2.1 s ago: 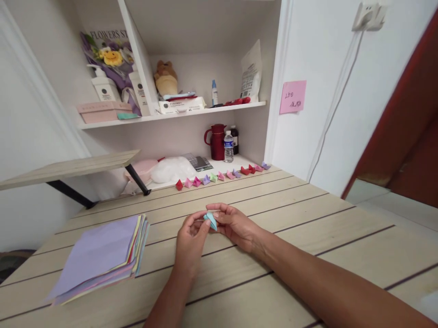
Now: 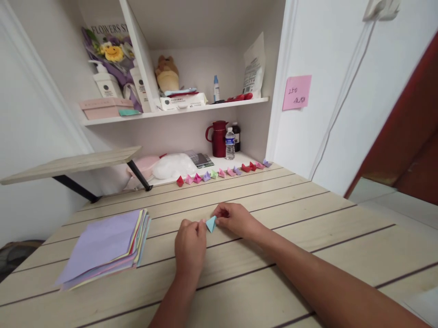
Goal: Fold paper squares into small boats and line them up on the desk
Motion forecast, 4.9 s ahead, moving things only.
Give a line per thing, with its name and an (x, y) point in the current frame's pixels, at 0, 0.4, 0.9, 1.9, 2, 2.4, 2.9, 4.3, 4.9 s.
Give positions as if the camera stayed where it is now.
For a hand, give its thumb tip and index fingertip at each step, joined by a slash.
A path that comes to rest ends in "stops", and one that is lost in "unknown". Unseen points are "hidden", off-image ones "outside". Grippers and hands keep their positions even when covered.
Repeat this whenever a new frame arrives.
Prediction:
light blue folded paper: (211, 223) (209, 223) (196, 210) (203, 214) (202, 213) (204, 214) stops
left hand: (202, 220)/(205, 233) (202, 224)/(207, 229) (197, 211)/(200, 210) (200, 211)/(205, 211) (199, 211)/(204, 211) (199, 211)/(206, 210) (201, 211)/(208, 211) (202, 212)/(207, 209) (206, 214)/(207, 211)
right hand: (218, 222)/(214, 219) (216, 223)/(214, 222) (208, 211)/(205, 205) (208, 215)/(206, 205) (207, 221)/(202, 205) (211, 221)/(201, 207) (210, 221)/(200, 208) (212, 223)/(201, 211) (214, 216)/(205, 215)

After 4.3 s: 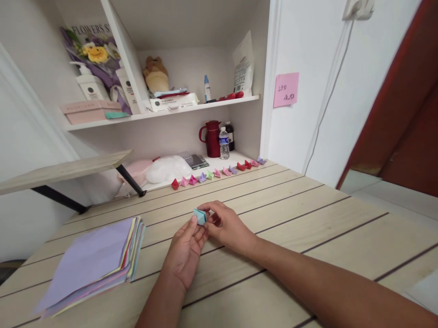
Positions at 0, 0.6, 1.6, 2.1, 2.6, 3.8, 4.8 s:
right hand: (210, 227)/(198, 215) (211, 219)/(202, 218) (211, 220)/(204, 220) (209, 219)/(204, 219) (206, 220)/(200, 219) (208, 211)/(208, 216) (208, 213)/(207, 220)

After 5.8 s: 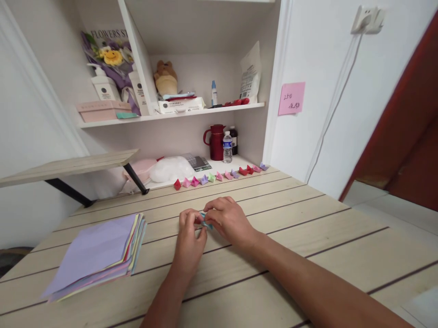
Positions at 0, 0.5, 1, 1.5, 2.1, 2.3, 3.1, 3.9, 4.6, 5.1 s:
light blue folded paper: (205, 220) (209, 232) (213, 234) (213, 235) (213, 236) (213, 235) (215, 236) (219, 251) stops
left hand: (203, 229)/(204, 224) (204, 231)/(204, 230) (205, 235)/(204, 233) (204, 238)/(207, 233) (204, 237)/(206, 233) (204, 237)/(206, 234) (203, 235)/(208, 235) (207, 257)/(214, 253) (208, 253)/(214, 252) (206, 257)/(213, 254)
right hand: (207, 218)/(206, 223) (209, 224)/(206, 228) (211, 225)/(209, 229) (214, 228)/(209, 229) (214, 231)/(205, 231) (214, 232)/(205, 231) (216, 232)/(208, 231) (217, 248)/(217, 248) (218, 249)/(219, 246) (219, 253)/(217, 244)

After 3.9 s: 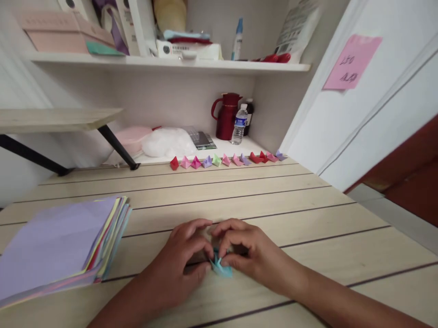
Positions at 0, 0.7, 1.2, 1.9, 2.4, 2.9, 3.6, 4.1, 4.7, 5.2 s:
light blue folded paper: (220, 265) (220, 262) (220, 261) (219, 260) (213, 244) (225, 253) (230, 267) (229, 272) (226, 256) (219, 261)
left hand: (203, 266)/(212, 263) (204, 263)/(213, 263) (201, 265)/(211, 263) (206, 268)/(211, 261) (202, 251)/(205, 255) (205, 259)/(218, 265) (219, 264)/(218, 269) (214, 271)/(220, 278) (209, 248)/(209, 229) (214, 265)/(216, 249)
right hand: (218, 262)/(218, 264) (219, 263)/(222, 261) (219, 267)/(219, 256) (223, 261)/(216, 243) (230, 233)/(233, 248) (233, 263)/(227, 258) (236, 236)/(222, 226) (233, 281)/(225, 273) (223, 249)/(227, 251) (217, 253)/(221, 256)

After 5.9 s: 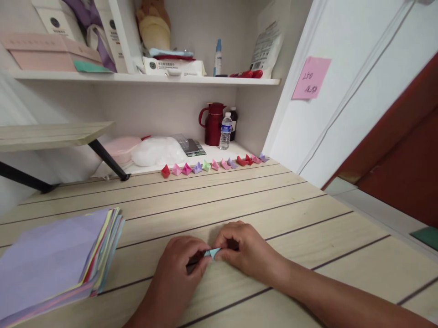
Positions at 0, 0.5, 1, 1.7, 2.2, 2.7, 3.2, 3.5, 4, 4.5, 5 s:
light blue folded paper: (213, 253) (211, 249) (210, 252) (212, 248) (216, 248) (214, 237) (201, 236) (204, 238) (202, 237) (204, 234) (205, 234)
left hand: (205, 258)/(209, 252) (202, 254)/(202, 229) (207, 257)/(201, 270) (206, 264)/(208, 242) (203, 252)/(207, 253) (212, 249)/(213, 241) (197, 239)/(189, 272) (199, 241)/(193, 269) (201, 237)/(192, 267) (201, 240)/(199, 262) (202, 238)/(201, 260)
right hand: (215, 257)/(217, 256) (213, 254)/(216, 255) (213, 256)/(208, 234) (213, 252)/(205, 234) (226, 253)/(223, 244) (227, 232)/(221, 236) (215, 234)/(212, 215) (213, 249)/(206, 227) (214, 234)/(208, 223) (212, 251)/(203, 222) (213, 253)/(201, 225)

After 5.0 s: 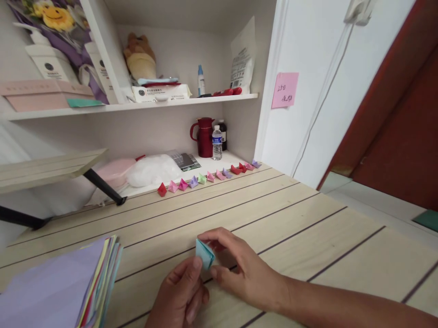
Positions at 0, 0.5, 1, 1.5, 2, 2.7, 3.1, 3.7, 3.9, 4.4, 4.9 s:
light blue folded paper: (205, 253) (206, 256) (203, 257) (204, 256) (213, 256) (207, 276) (204, 281) (205, 268) (213, 259) (211, 271) (218, 283)
left hand: (202, 259)/(204, 283) (202, 260)/(203, 294) (200, 259)/(202, 291) (203, 259)/(207, 281) (203, 274)/(202, 247) (206, 263)/(210, 277) (202, 259)/(209, 259) (188, 255)/(198, 250) (200, 266)/(199, 247) (214, 271)/(216, 278) (216, 277)/(215, 272)
right hand: (215, 273)/(200, 244) (220, 266)/(201, 256) (222, 264)/(206, 257) (215, 260)/(212, 269) (226, 256)/(220, 265) (220, 273)/(207, 278) (218, 278)/(206, 285) (216, 261)/(213, 269) (220, 251)/(219, 255) (216, 265)/(219, 268) (220, 276)/(220, 275)

